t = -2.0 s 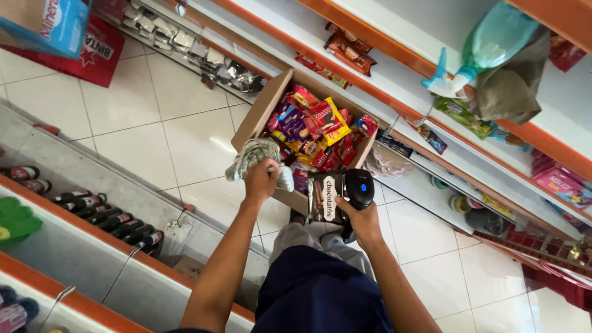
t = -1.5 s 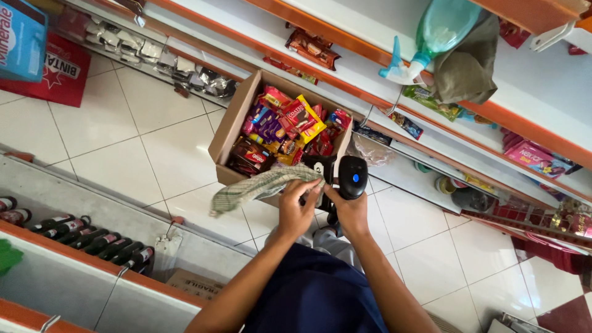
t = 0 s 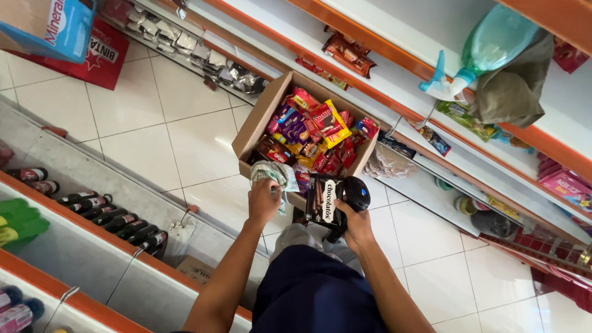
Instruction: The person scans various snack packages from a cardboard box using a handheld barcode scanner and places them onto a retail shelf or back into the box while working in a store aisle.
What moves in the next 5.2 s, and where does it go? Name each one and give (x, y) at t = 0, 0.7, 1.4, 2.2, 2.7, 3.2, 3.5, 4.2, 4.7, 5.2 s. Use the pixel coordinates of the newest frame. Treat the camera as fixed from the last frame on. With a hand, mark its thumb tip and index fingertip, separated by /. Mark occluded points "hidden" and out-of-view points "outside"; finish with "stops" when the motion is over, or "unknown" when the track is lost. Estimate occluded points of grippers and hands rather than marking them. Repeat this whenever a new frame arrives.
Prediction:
black handheld barcode scanner: (353, 195) (429, 213) outside outside outside outside outside (531, 236) (351, 219) (340, 212)
green and white checkered cloth: (274, 178) (284, 190) (284, 190) (284, 190) (284, 190) (284, 190) (284, 190) (284, 190) (284, 190) (304, 182)
black Chocolatos wafer pack: (325, 201) (379, 195) outside outside outside outside outside outside hidden hidden
left hand: (281, 189)/(278, 188) (378, 198)/(379, 187) (585, 253)/(589, 227) outside outside outside outside (515, 253)/(516, 248) (310, 214)/(309, 208) (291, 199)/(297, 186)
right hand: (336, 201)/(341, 198) (403, 217)/(412, 207) outside outside outside outside outside (501, 238)/(511, 229) (340, 231)/(346, 230) (328, 226)/(334, 225)

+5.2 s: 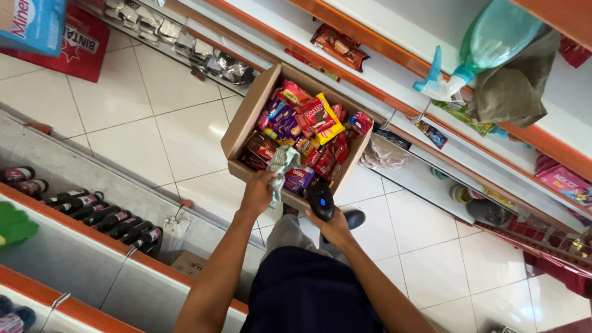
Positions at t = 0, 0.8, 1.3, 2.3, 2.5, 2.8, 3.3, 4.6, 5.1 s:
black handheld barcode scanner: (320, 200) (331, 202) (310, 195) (350, 199) (353, 201) (354, 204) (345, 188) (354, 204) (380, 206)
green and white checkered cloth: (280, 169) (303, 195) (271, 198) (248, 190) stops
yellow and red wafer packet: (326, 119) (326, 119) (326, 119) (319, 128) (320, 125) (318, 136) (324, 169) (295, 164) (295, 164)
red Good Time cookie pack: hidden hidden hidden (335, 153) (335, 153) (335, 153) (335, 153) (337, 141) (350, 168)
left hand: (269, 188)/(274, 174) (310, 240)/(308, 203) (271, 187)/(274, 168) (323, 148)/(317, 147) (325, 142)/(322, 148) (317, 150)/(316, 154) (319, 195)/(312, 195) (328, 151)/(329, 143) (334, 185)/(330, 188)
right hand: (307, 215)/(314, 213) (314, 215)/(317, 204) (294, 206)/(295, 198) (336, 198)/(335, 199) (336, 201)/(336, 201) (337, 205)/(337, 203) (329, 192)/(330, 185) (336, 203)/(337, 202) (367, 200)/(364, 198)

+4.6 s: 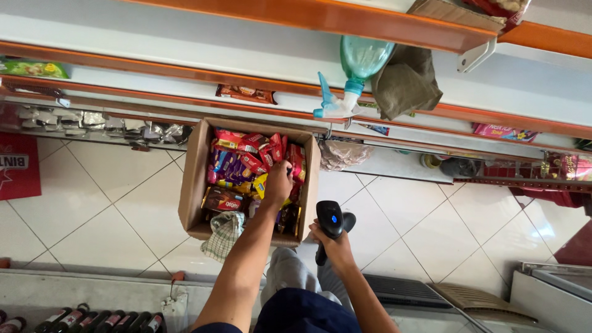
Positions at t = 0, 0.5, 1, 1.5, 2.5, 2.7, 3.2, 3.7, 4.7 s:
black handheld barcode scanner: (329, 221) (352, 215) (374, 223) (402, 245) (469, 259) (472, 255) (465, 249) (386, 234) (301, 263)
red Good Time cookie pack: (295, 163) (310, 193) (337, 230) (356, 253) (429, 281) (433, 282) (423, 280) (353, 276) (267, 200)
left hand: (291, 174)/(289, 166) (303, 213)/(300, 218) (326, 246)/(318, 232) (354, 244)/(349, 212) (420, 261)/(414, 242) (430, 267)/(421, 245) (424, 264)/(411, 246) (346, 262)/(331, 233) (250, 222)/(226, 184)
right hand: (312, 228)/(313, 224) (338, 215)/(336, 212) (348, 237)/(356, 224) (366, 257)/(374, 231) (437, 271)/(436, 252) (442, 265)/(437, 249) (435, 260)/(433, 246) (365, 253)/(364, 235) (268, 280)/(269, 254)

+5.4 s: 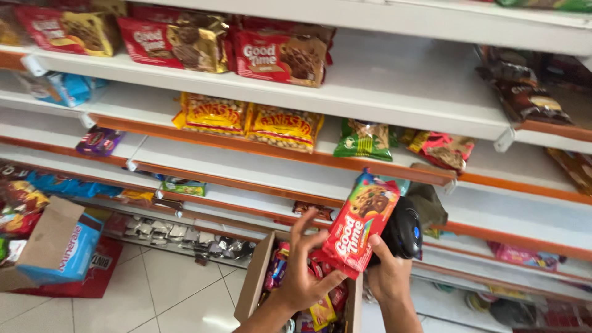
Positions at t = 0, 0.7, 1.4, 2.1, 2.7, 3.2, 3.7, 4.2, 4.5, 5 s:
black handheld barcode scanner: (403, 231) (464, 184) (432, 151) (418, 142) (384, 236) (353, 294) (336, 287) (332, 286) (334, 289) (348, 290)
red Good Time cookie pack: (362, 223) (365, 155) (382, 109) (389, 90) hidden hidden hidden hidden hidden hidden
red Good Time cookie pack: (290, 246) (290, 246) (290, 246) (290, 246) (290, 246) (290, 246) (296, 242) (306, 248) (304, 251) (298, 271)
left hand: (348, 279)/(329, 237) (330, 177)/(311, 148) (346, 116)/(330, 100) (351, 133)/(345, 106) (340, 240)/(341, 236) (307, 271)/(302, 262) (299, 255)/(286, 241) (300, 257)/(288, 257) (305, 260)/(286, 254) (289, 287)/(278, 272)
right hand: (369, 237)/(382, 208) (412, 174)/(437, 154) (397, 154)/(413, 148) (390, 147)/(432, 124) (361, 240)/(366, 229) (338, 301)/(339, 300) (324, 295)/(327, 291) (319, 294)/(322, 293) (321, 297)/(324, 295) (333, 295)/(335, 293)

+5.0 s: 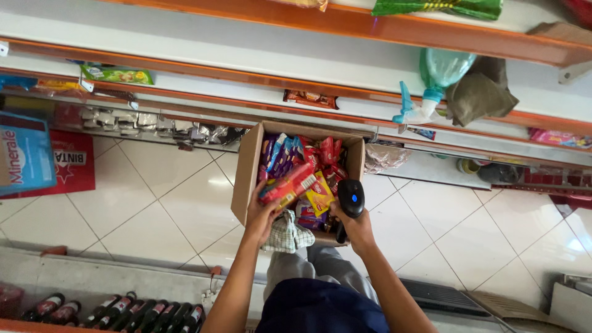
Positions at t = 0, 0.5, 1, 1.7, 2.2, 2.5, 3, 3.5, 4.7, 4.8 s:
black handheld barcode scanner: (350, 200) (370, 207) (354, 215) (348, 218) (352, 219) (357, 223) (374, 222) (331, 248) (433, 215) (451, 215)
red Good Time cookie pack: (289, 186) (315, 204) (310, 223) (309, 231) (312, 234) (313, 243) (307, 217) (331, 191) (366, 200) (388, 191)
left hand: (279, 200)/(265, 182) (296, 232)/(301, 197) (309, 238)/(308, 217) (308, 232)/(312, 216) (313, 235)/(316, 218) (315, 238)/(316, 218) (298, 212)/(301, 201) (310, 206)/(308, 188) (358, 277)/(366, 260) (366, 300)/(356, 240)
right hand: (332, 208)/(334, 204) (349, 210)/(355, 195) (333, 222)/(338, 211) (320, 231)/(329, 226) (327, 229)/(333, 221) (329, 235)/(338, 216) (348, 232)/(352, 220) (306, 264)/(309, 255) (397, 237)/(413, 181) (401, 234)/(421, 176)

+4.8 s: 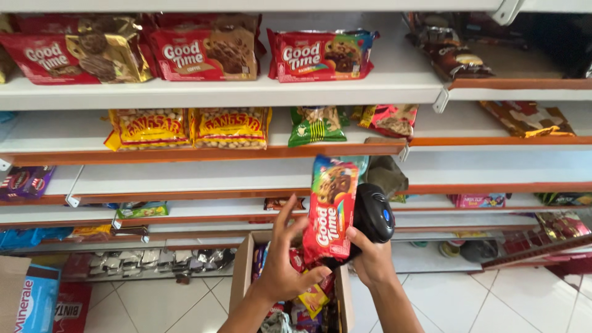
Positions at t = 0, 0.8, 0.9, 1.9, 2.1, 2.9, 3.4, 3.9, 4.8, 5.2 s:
black handheld barcode scanner: (373, 215) (398, 127) (396, 118) (354, 107) (355, 111) (327, 233) (332, 280) (329, 280) (316, 279) (314, 277)
green and white checkered cloth: (277, 324) (277, 324) (277, 324) (277, 324) (277, 324) (277, 324) (301, 302) (298, 307) stops
red Good Time cookie pack: (333, 209) (317, 106) (321, 92) (323, 57) (325, 59) hidden hidden hidden hidden hidden
left hand: (331, 271)/(310, 223) (282, 114)/(267, 97) (283, 99)/(266, 82) (293, 103)/(285, 82) (298, 107)/(290, 81) (295, 241)/(296, 239) (302, 294)/(295, 283) (298, 284)/(293, 278) (281, 278)/(260, 277) (282, 278)/(265, 282)
right hand: (346, 231)/(352, 198) (359, 125)/(373, 116) (356, 117)/(366, 111) (333, 119)/(358, 87) (335, 121)/(360, 88) (314, 245)/(318, 242) (323, 290)/(327, 290) (320, 291)/(327, 297) (308, 290)/(312, 292) (305, 289)/(312, 291)

